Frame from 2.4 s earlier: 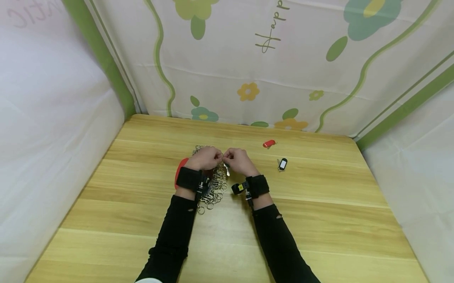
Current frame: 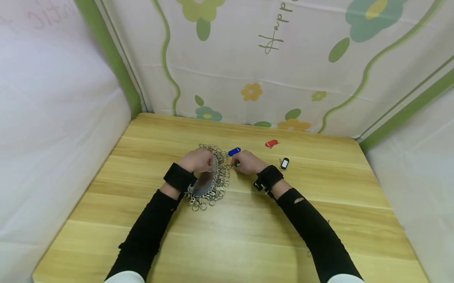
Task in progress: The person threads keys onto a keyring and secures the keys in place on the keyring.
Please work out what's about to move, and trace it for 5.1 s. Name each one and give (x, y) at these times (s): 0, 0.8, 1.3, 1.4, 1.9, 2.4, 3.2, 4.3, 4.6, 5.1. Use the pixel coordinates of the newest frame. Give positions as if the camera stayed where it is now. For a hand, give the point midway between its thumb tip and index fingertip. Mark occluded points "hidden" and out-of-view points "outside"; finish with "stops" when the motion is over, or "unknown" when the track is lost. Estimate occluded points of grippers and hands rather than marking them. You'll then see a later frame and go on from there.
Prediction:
key with black tag: (284, 164) (284, 164) (284, 164) (284, 164) (284, 164) (284, 165) (284, 165) (287, 163) (285, 161) (272, 157)
left hand: (209, 169) (208, 175) (216, 173) (218, 172) (225, 175) (226, 174) (226, 172) stops
right hand: (233, 169) (243, 162) (282, 153) (286, 153) (287, 159) (283, 158) (283, 159) (290, 170) (291, 162) (279, 152)

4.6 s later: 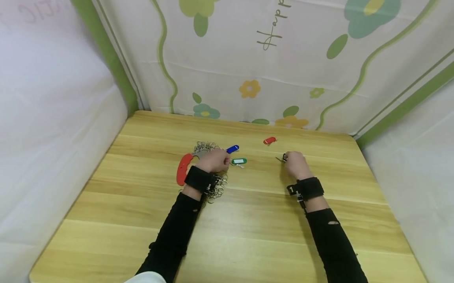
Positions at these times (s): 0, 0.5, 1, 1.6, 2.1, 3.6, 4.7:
key with black tag: (284, 158) (271, 155) (259, 153) (243, 162) (241, 168) (235, 172) (235, 172)
right hand: (289, 159) (277, 150) (260, 151) (243, 154) (236, 163) (226, 167) (225, 167)

